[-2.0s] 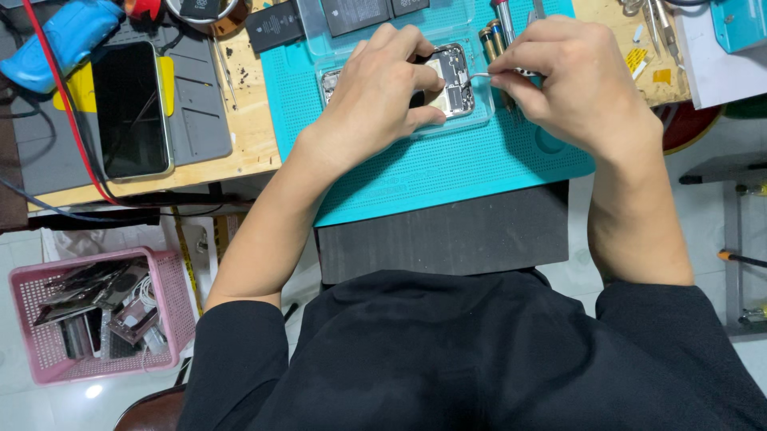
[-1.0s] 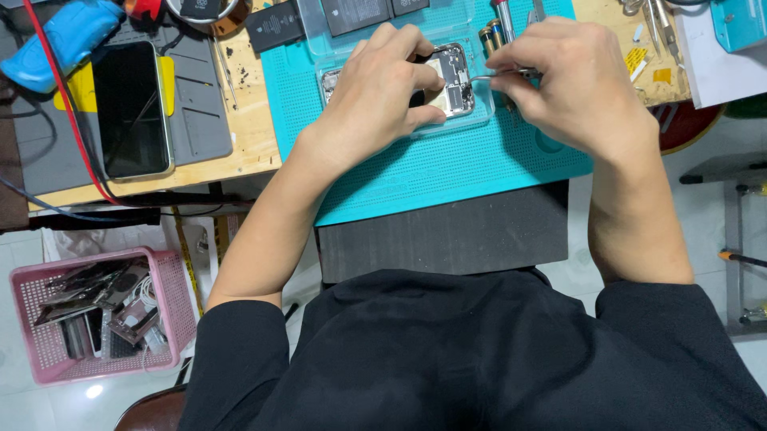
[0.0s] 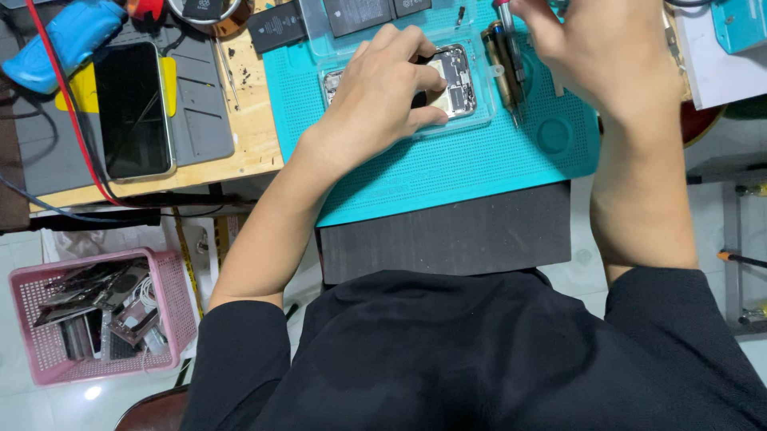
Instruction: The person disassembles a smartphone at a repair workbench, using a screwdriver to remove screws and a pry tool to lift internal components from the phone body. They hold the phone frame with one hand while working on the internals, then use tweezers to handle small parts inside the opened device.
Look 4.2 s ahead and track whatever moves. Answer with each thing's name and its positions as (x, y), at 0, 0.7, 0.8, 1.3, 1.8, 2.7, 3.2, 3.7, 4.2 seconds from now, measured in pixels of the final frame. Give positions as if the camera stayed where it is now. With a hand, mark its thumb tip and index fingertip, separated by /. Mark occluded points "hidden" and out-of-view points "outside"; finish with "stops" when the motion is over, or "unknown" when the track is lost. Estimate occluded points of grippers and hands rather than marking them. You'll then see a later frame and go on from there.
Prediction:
curved metal tweezers: (531, 26) (535, 50) (535, 50) hidden hidden hidden hidden hidden hidden
brass screwdriver with blue cap: (507, 62) (507, 62) (507, 62) (493, 38) (511, 25) (490, 35) stops
left hand: (442, 122)/(434, 93) (434, 122)/(432, 90) (433, 122)/(433, 88) (435, 122)/(431, 89) (436, 120)/(446, 74) (436, 122)/(443, 84) (437, 121)/(442, 74) stops

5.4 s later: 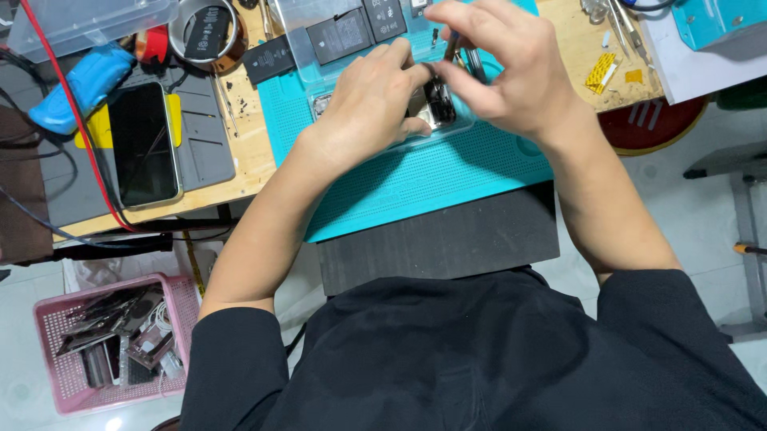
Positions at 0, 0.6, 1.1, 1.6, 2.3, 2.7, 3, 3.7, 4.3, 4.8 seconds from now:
brass screwdriver with blue cap: (451, 48) (454, 40) (455, 42) (456, 42) (469, 30) (450, 28) (454, 23) (463, 62) (463, 65) (457, 67)
left hand: (424, 132)/(431, 74) (424, 134)/(421, 84) (425, 134)/(422, 86) (427, 134)/(424, 87) (428, 133)/(426, 85) (428, 133)/(426, 87) (428, 133)/(431, 85) (428, 133)/(429, 102) stops
right hand: (457, 57)/(443, 16) (449, 59)/(439, 0) (449, 61)/outside (446, 65)/(451, 2) (486, 15)/(478, 16) (451, 16)/(450, 19) (464, 18)/(454, 23) (462, 74)/(457, 25) (459, 78)/(453, 32) (444, 79)/(448, 37)

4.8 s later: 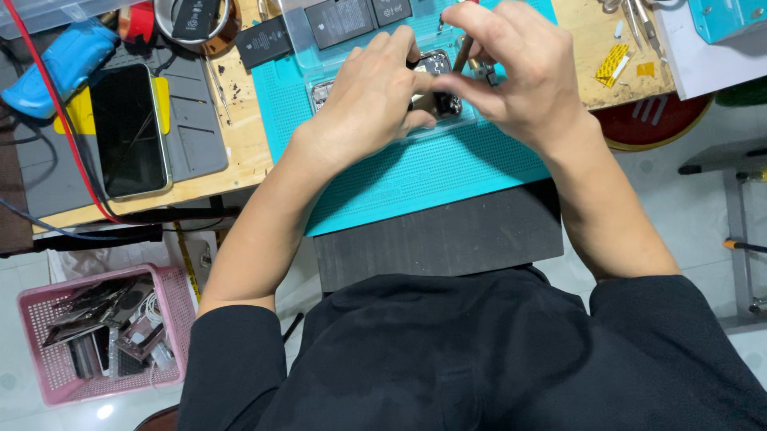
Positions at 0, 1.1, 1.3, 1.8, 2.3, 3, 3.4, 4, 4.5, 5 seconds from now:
curved metal tweezers: hidden hidden hidden hidden hidden hidden (521, 50) (522, 32) (522, 18) (486, 78)
brass screwdriver with blue cap: (463, 55) (468, 59) (472, 62) (475, 49) (490, 31) (458, 7) (552, 11) (499, 34) stops
left hand: (430, 127)/(436, 92) (429, 126)/(439, 82) (426, 123)/(436, 85) (427, 124)/(431, 73) (429, 126)/(438, 68) (428, 124)/(436, 66) (426, 125)/(432, 68) (423, 121)/(433, 70) (423, 122)/(425, 91) (426, 126)/(427, 93)
right hand: (448, 68)/(455, 23) (460, 65)/(450, 26) (459, 58)/(453, 13) (459, 63)/outside (483, 44)/(496, 1) (468, 4)/(459, 15) outside/(562, 5) (498, 42)/(502, 43) (523, 33)/(527, 22) (485, 88)/(484, 73)

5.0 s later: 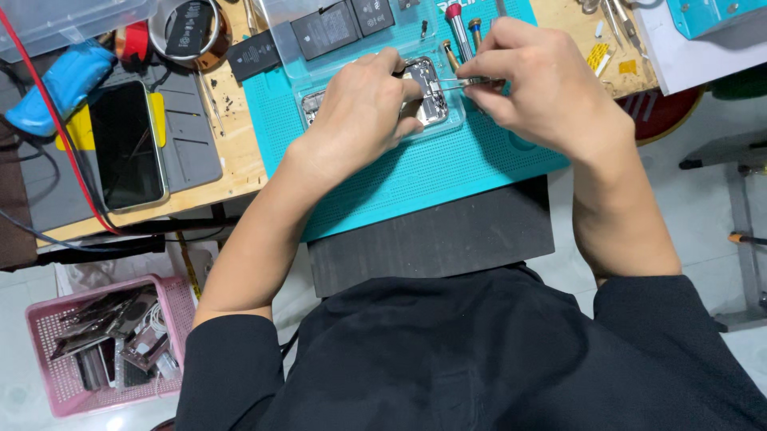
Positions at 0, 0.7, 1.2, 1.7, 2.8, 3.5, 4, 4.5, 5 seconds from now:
curved metal tweezers: (475, 81) (474, 74) (453, 72) (452, 73) (468, 65) stops
right hand: (474, 91)/(472, 77) (466, 77)/(466, 66) (456, 75)/(459, 68) (458, 68)/(450, 58) (461, 75)/(460, 63) (456, 82)/(455, 64) (456, 83)/(453, 65) (459, 80)/(462, 64) (455, 84)/(451, 66)

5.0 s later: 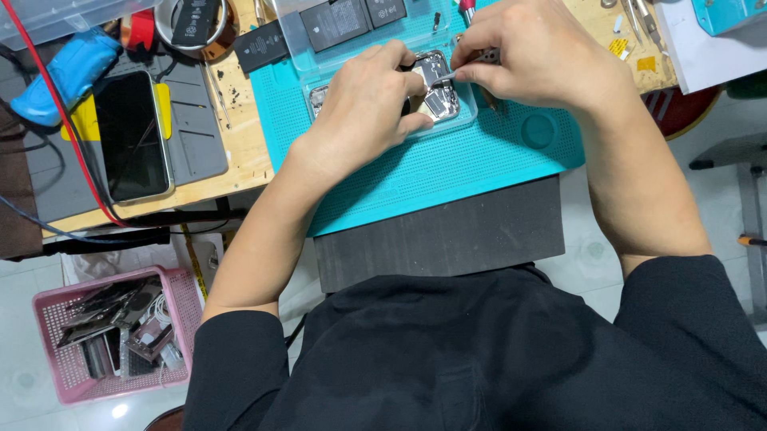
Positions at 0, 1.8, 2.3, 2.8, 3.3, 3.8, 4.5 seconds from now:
opened smartphone frame: (385, 97) (385, 97) (384, 97) (389, 99) (385, 97) (387, 94) (378, 25)
curved metal tweezers: (479, 62) hidden (485, 56) (518, 16) (518, 7) outside outside
left hand: (427, 127)/(418, 97) (429, 124)/(423, 88) (427, 127)/(416, 91) (380, 110)/(368, 65) (371, 136)/(358, 67) (374, 134)/(368, 51) (343, 2)/outside

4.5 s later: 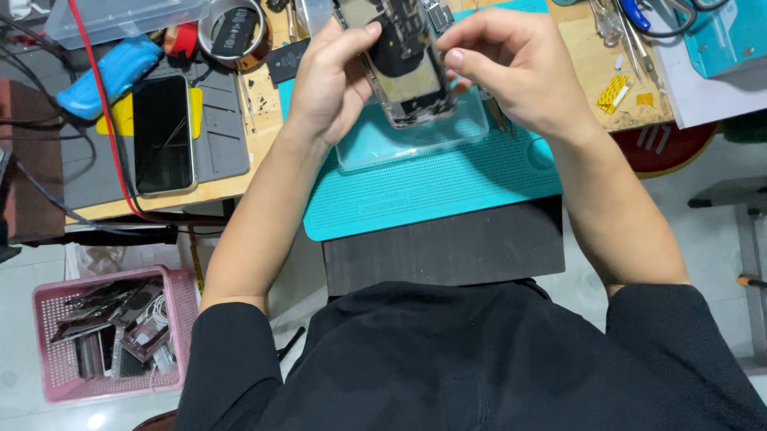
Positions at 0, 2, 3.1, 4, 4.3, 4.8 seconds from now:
opened smartphone frame: (398, 50) (394, 63) (403, 74) stops
curved metal tweezers: (528, 35) (528, 35) (457, 42) (457, 44) (456, 44) (452, 32)
left hand: (368, 28)/(379, 12) (383, 23)/(376, 1) outside/(381, 10) outside/(382, 13) stops

